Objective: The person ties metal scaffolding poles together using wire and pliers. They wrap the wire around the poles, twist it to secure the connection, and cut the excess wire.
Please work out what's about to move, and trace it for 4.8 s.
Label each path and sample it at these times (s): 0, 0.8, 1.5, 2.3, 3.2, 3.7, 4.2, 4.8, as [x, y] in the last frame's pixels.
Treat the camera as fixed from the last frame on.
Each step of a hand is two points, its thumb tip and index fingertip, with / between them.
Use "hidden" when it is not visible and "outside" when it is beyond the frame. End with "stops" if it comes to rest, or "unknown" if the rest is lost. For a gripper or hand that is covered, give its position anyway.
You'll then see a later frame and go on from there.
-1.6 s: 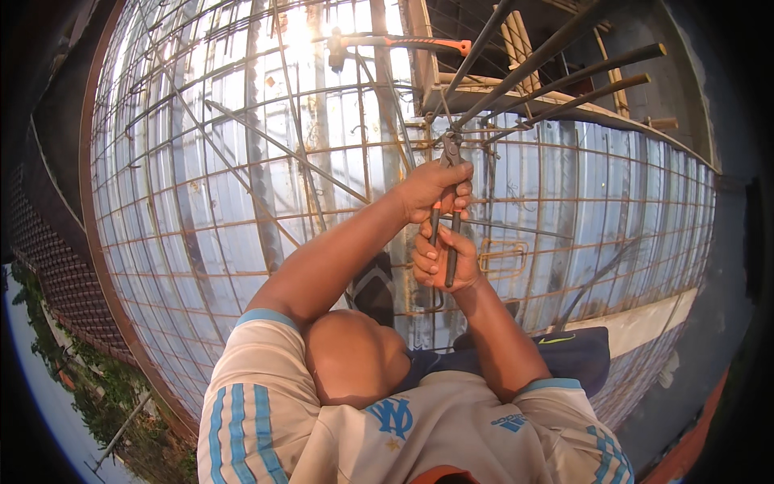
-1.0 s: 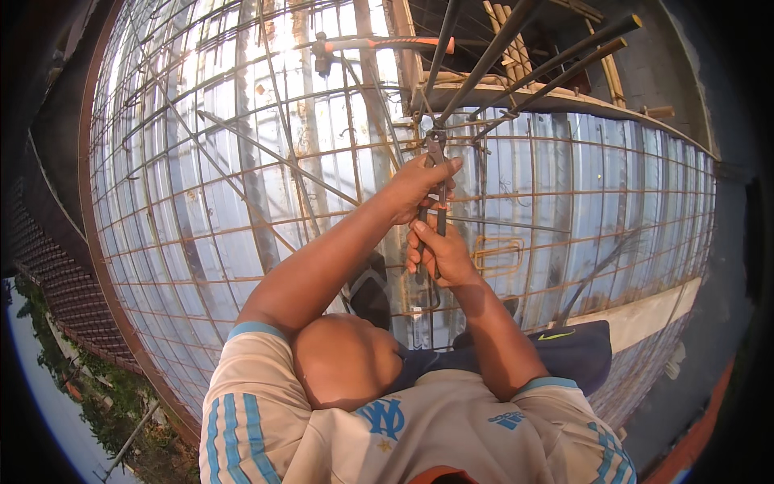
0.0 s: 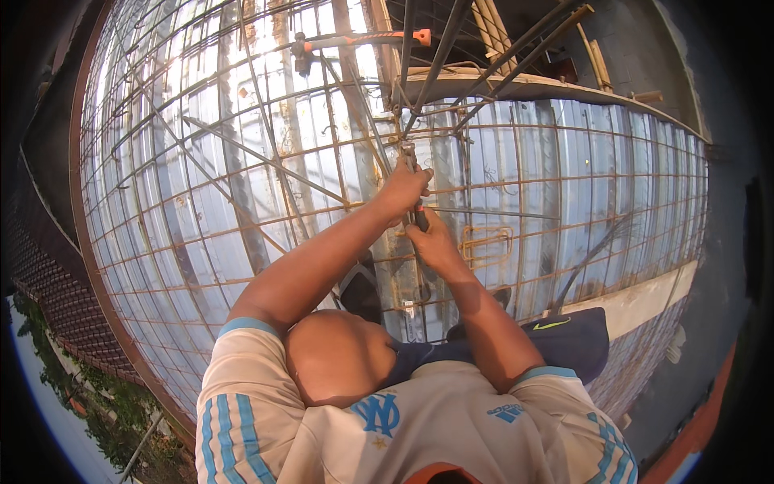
metal tie-wire pliers: [412, 191] [450, 185] [495, 206] stops
thin piece of tie wire: hidden hidden hidden hidden [658, 191] hidden hidden [631, 196]
left hand: [434, 174]/[425, 176] [431, 193]/[432, 185] [617, 414]/[619, 372] [633, 344]/[635, 330] [634, 178]/[619, 156] [694, 100]/[696, 106] [684, 40]/[687, 54] [653, 146]/[648, 160]
right hand: [410, 223]/[409, 222] [436, 212]/[440, 214] [609, 198]/[613, 197] [588, 240]/[587, 241] [675, 171]/[668, 172] [561, 246]/[557, 248] [546, 305]/[546, 308] [647, 217]/[621, 196]

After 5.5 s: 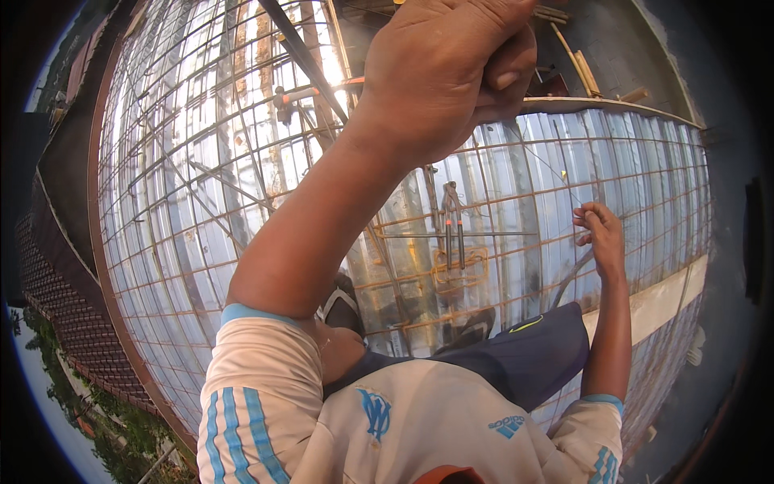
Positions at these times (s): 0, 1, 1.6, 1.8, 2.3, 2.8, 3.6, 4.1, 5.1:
thin piece of tie wire: [550, 167] [494, 176] [484, 180] [481, 182] [476, 183] [507, 179] [511, 166] [483, 174] [564, 195]
left hand: outside/[551, 25] [487, 104]/[498, 113] [505, 104]/[511, 109] [501, 101]/[508, 106] [507, 99]/[512, 88] [535, 102]/[540, 104] outside outside/[121, 24] [540, 140]/[544, 150]
right hand: [591, 213]/[587, 208] [506, 206]/[497, 209] [489, 221]/[476, 218] [482, 227]/[472, 222] [478, 225]/[467, 222] [492, 202]/[499, 184] [563, 233]/[551, 244] [531, 235]/[521, 237] [599, 204]/[591, 192]

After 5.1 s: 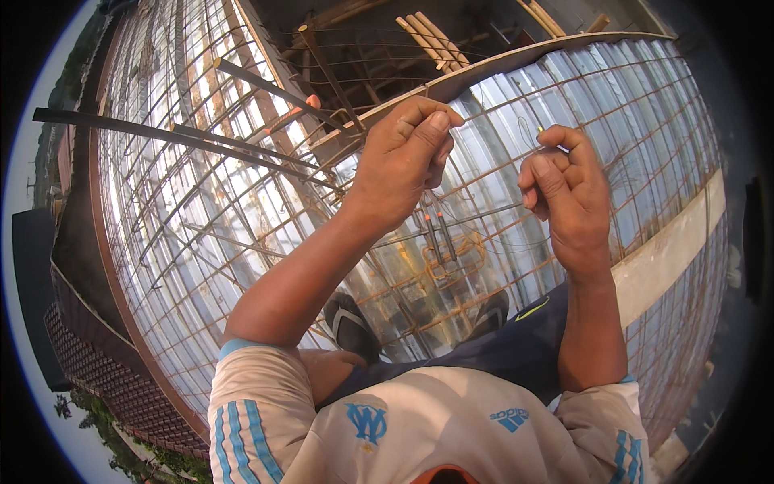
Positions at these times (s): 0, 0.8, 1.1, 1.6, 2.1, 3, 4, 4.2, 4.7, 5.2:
thin piece of tie wire: [496, 163] [487, 149] [456, 145] [440, 167] [468, 163] [460, 164] outside hidden hidden hidden
left hand: [440, 113]/[456, 121] [473, 121]/[473, 137] [344, 28]/[376, 36] [409, 60]/[421, 46] [464, 94]/[482, 100] [451, 94]/[468, 103] outside unknown
right hand: [544, 159]/[534, 148] [491, 168]/[480, 179] [467, 190]/[450, 204] [437, 203]/[452, 151] [467, 193]/[459, 198] [471, 193]/[458, 210] outside unknown

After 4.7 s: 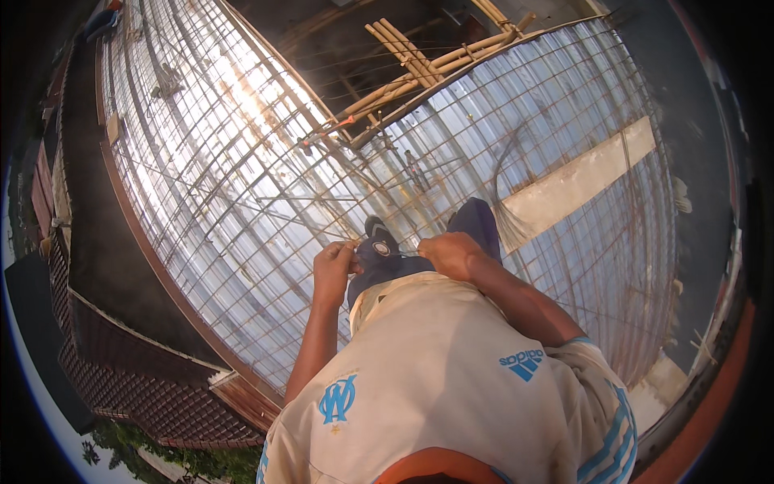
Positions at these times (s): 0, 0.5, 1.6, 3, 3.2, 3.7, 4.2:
thin piece of tie wire: [389, 253] [426, 207] [491, 175] [370, 133] [372, 135] [366, 122] [362, 132]
left hand: [350, 243]/[355, 248] [399, 226]/[401, 230] [487, 190]/[486, 189] [371, 141]/[362, 139] [367, 136]/[364, 133] [365, 121]/[362, 119] [367, 139]/[355, 136]
right hand: [432, 254]/[426, 254] [459, 187]/[459, 188] [499, 159]/[502, 161] [377, 120]/[382, 126] [368, 126]/[373, 132] [370, 129]/[372, 132] [366, 134]/[368, 132]

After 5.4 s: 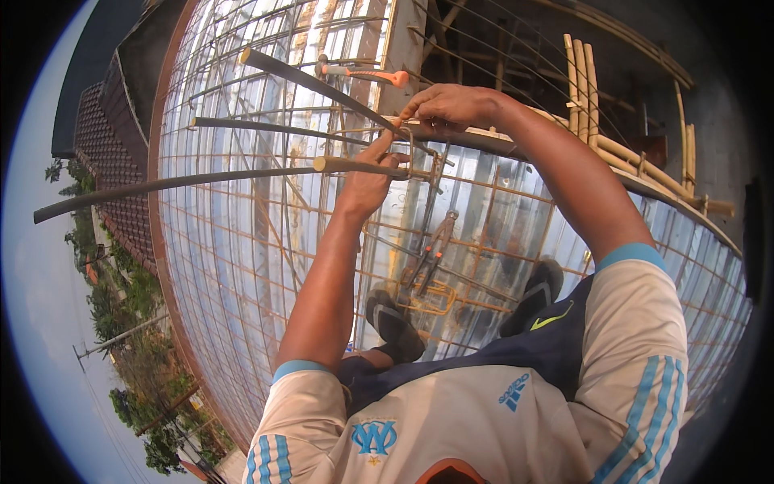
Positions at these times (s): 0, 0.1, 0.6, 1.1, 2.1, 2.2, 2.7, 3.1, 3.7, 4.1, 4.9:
thin piece of tie wire: [400, 123] [400, 114] [394, 120] [394, 130] [362, 133] [368, 129] [367, 131] [379, 155] [394, 143] [390, 143] [415, 133]
left hand: [397, 156]/[393, 124] [398, 152]/[393, 120] [388, 156]/[387, 115] [389, 159]/[385, 115] [325, 136]/[326, 129] [329, 131]/[332, 128] [327, 130]/[333, 128] [357, 180]/[360, 179] [390, 151]/[387, 144] [385, 148]/[390, 142] [408, 147]/[405, 149]
right hand: [417, 119]/[410, 125] [423, 104]/[410, 106] [416, 109]/[402, 111] [401, 135]/[391, 126] [397, 140]/[402, 134] [399, 143]/[402, 138] [401, 144]/[405, 139] [403, 144]/[406, 139] [401, 144]/[397, 138] [402, 144]/[399, 136] [416, 132]/[411, 125]

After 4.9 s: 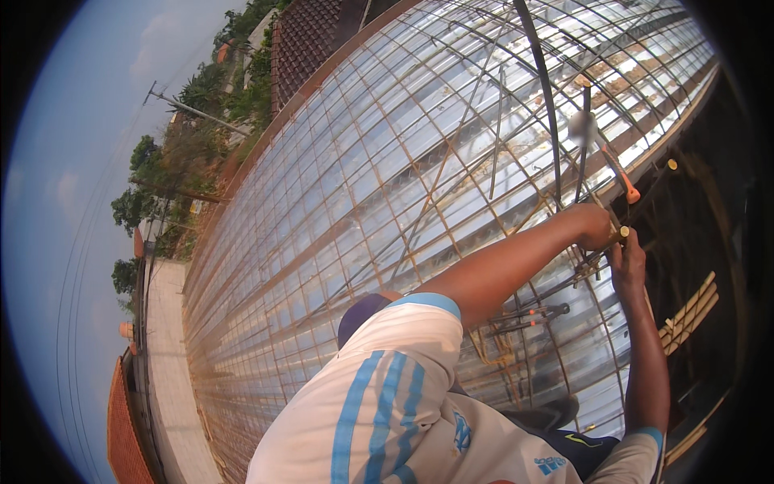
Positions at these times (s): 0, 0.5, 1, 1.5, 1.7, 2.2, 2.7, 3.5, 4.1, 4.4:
thin piece of tie wire: [614, 240] [609, 242] stops
right hand: [616, 241]/[617, 232] [615, 244]/[611, 238] [613, 240]/[607, 239] [611, 236]/[605, 238] [612, 238]/[605, 239] [594, 251]/[605, 244] [600, 247]/[608, 240] [611, 249]/[608, 246] [613, 252]/[612, 251] [608, 237]/[618, 239]

